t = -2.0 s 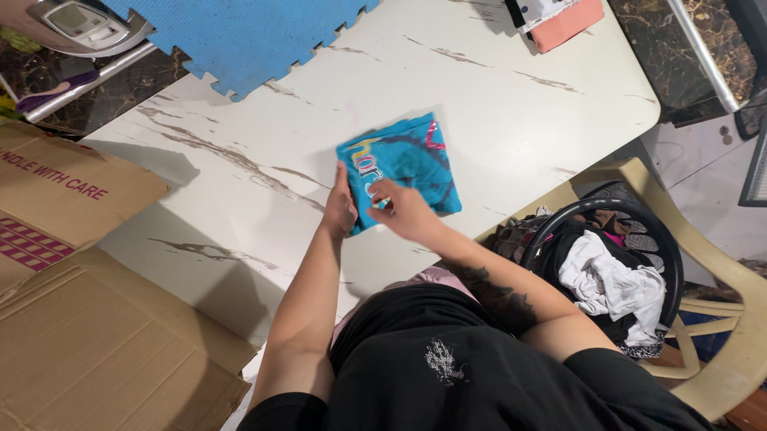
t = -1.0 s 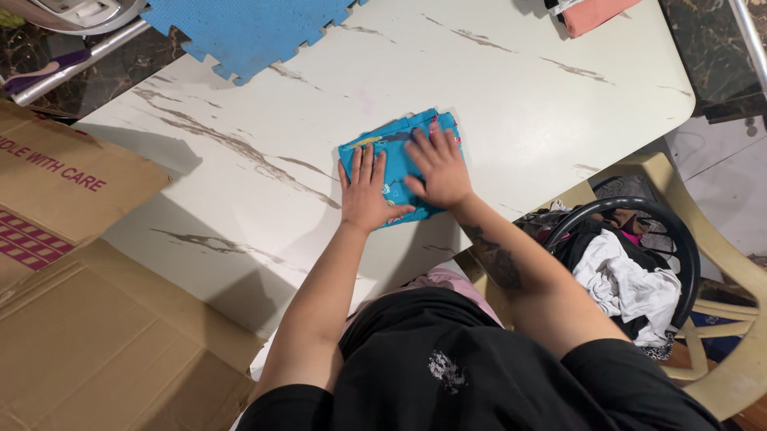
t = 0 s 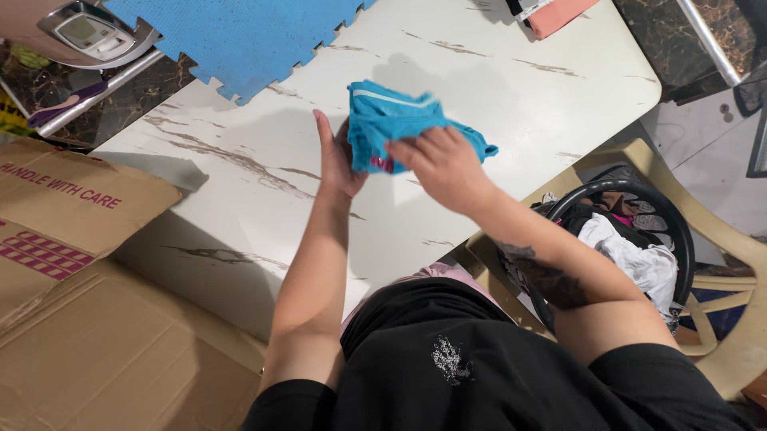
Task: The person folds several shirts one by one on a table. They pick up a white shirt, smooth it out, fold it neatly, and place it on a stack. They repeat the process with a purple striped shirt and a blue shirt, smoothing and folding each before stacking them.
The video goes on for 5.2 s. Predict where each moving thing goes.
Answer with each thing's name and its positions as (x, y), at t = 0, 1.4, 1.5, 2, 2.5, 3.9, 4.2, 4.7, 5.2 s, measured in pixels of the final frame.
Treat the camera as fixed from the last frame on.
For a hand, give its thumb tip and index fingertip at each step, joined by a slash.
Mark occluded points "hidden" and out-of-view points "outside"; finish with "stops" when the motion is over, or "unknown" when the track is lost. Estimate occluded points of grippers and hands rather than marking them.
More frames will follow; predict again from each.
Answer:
turquoise printed shirt: (405, 132) (404, 188) (404, 190) (397, 183) (412, 156) outside outside outside outside
left hand: (324, 121)/(367, 122) (386, 224)/(368, 211) (382, 218)/(371, 206) (390, 211)/(381, 184) (375, 131)/(369, 113) outside outside outside (527, 32)/outside
right hand: (418, 168)/(393, 146) (445, 211)/(443, 199) (429, 217)/(421, 207) (400, 214)/(395, 186) (444, 202)/(449, 209) outside outside outside outside

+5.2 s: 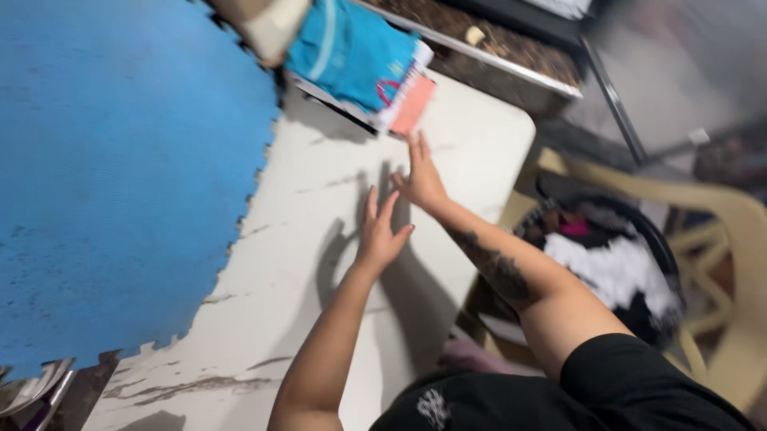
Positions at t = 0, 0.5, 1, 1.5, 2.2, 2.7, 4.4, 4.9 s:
white shirt with Groot print: (611, 273) (611, 273) (563, 287) (578, 324) (441, 305) (341, 334) (252, 317) (311, 362)
left hand: (409, 226)/(397, 196) (504, 390)/(504, 373) (549, 397)/(544, 377) (622, 368)/(621, 348) (364, 368)/(364, 361) (297, 411)/(288, 385) unknown
right hand: (393, 179)/(411, 136) (530, 374)/(529, 366) (605, 322)/(611, 321) (663, 373)/(659, 363) (730, 353)/(732, 332) (386, 396)/(384, 374) (500, 254)/(505, 223) (449, 379)/(435, 372)

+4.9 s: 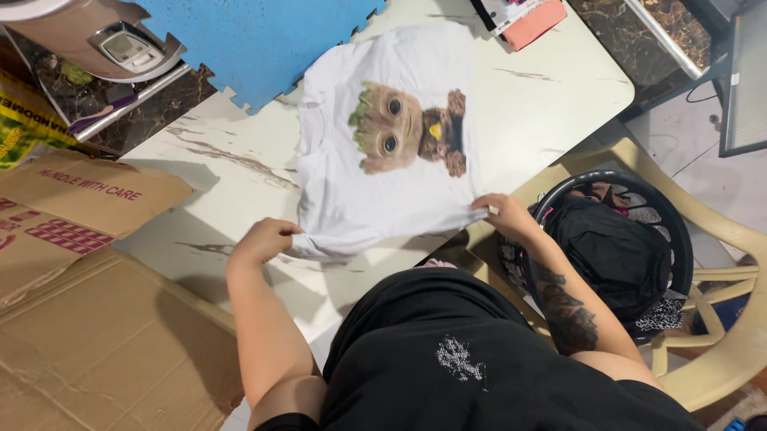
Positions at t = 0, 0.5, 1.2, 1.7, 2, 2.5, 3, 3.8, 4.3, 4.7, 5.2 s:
white shirt with Groot print: (386, 141) (381, 217) (399, 119) (397, 114) (386, 109) (401, 106) (411, 69) (400, 133) (402, 135) (400, 134) (410, 130)
left hand: (291, 240)/(303, 234) (235, 257)/(243, 258) (371, 142)/(375, 129) (401, 181)/(403, 173) (429, 164)/(419, 133) (210, 120)/(216, 96) outside (313, 236)/(314, 235) (329, 168)/(314, 165) (316, 179)/(296, 169) (381, 168)/(363, 144)
right hand: (482, 215)/(474, 205) (564, 228)/(546, 221) (448, 151)/(447, 135) (463, 183)/(457, 176) (457, 146)/(453, 130) (590, 82)/(584, 71) outside (480, 208)/(476, 202) (455, 167)/(454, 156) (441, 177)/(449, 153) (438, 178)/(445, 153)

